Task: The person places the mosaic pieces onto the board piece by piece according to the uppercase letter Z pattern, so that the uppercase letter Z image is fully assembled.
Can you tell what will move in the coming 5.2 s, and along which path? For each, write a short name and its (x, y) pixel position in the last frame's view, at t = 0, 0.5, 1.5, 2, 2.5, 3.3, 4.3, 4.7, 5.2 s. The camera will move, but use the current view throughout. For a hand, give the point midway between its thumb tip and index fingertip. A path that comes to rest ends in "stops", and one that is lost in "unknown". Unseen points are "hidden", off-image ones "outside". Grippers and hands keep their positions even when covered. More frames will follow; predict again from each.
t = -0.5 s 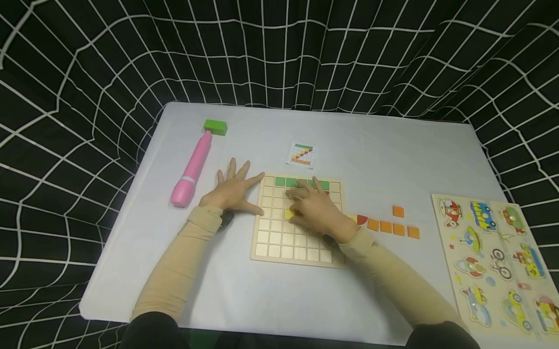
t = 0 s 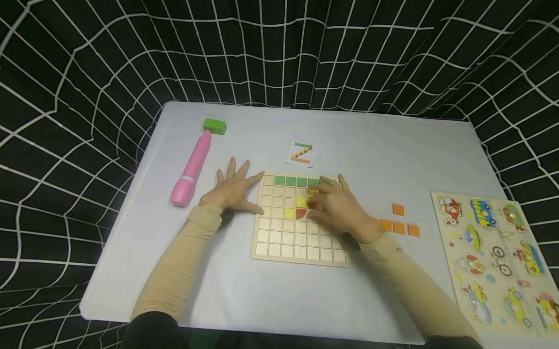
red quarter-circle tile: (362, 218) (362, 218) (341, 207) (296, 220) (290, 226) stops
yellow square tile: (352, 219) (352, 219) (352, 219) (352, 219) (352, 219) (352, 219) (331, 204) (289, 215) (277, 225)
right hand: (314, 211) (364, 214) (345, 209) (302, 222) (293, 227) (362, 210) (340, 208) (297, 218) (284, 228)

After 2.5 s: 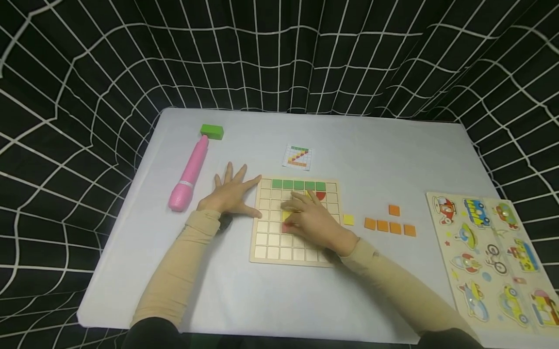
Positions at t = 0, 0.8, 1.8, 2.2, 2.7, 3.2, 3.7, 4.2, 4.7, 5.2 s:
yellow square tile: (348, 220) (348, 220) (328, 205) (286, 217) (275, 227) stops
orange square tile: (394, 210) (394, 210) (394, 210) (394, 210) (394, 210) (394, 210) (394, 210) (395, 209) (389, 207) (349, 201)
right hand: (291, 229) (358, 211) (336, 209) (294, 219) (282, 229) (308, 213) (387, 210) (400, 212) (395, 209) (357, 202)

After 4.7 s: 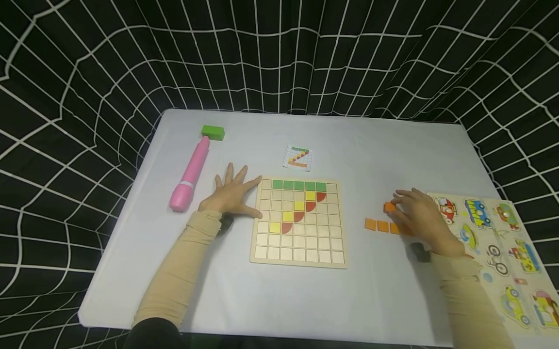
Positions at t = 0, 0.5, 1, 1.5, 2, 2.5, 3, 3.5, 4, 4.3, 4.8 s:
orange square tile: (390, 207) (349, 202) (311, 207) (286, 228) (274, 238) stops
orange square tile: (370, 224) (370, 224) (370, 224) (370, 224) (370, 224) (370, 224) (370, 224) (370, 224) (368, 221) (351, 218) (315, 221)
right hand: (395, 209) (357, 203) (318, 209) (291, 229) (280, 241) (281, 239) (337, 216) (373, 223) (372, 222) (357, 220) (321, 223)

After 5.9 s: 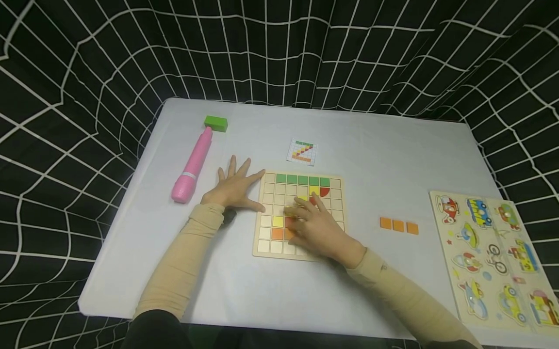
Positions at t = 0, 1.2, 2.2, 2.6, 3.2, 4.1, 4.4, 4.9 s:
orange square tile: (386, 223) hidden (361, 211) (333, 212) (304, 230) (302, 236) stops
right hand: (294, 235) (385, 218) (367, 212) (338, 215) (310, 234) (309, 237) (338, 222) (389, 219)

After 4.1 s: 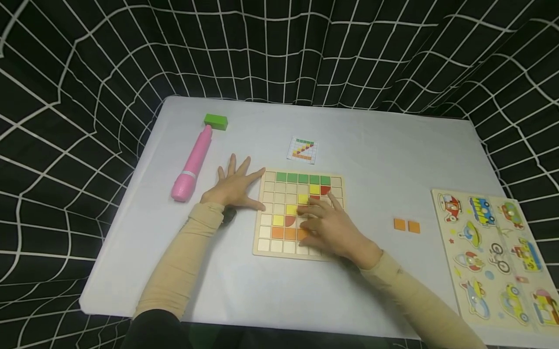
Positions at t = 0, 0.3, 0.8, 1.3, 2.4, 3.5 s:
orange square tile: (399, 224) (399, 224) (399, 225) (400, 225) (319, 233) (315, 235)
right hand: (309, 236) (338, 221) (390, 218) (404, 225) (324, 235) (335, 226)

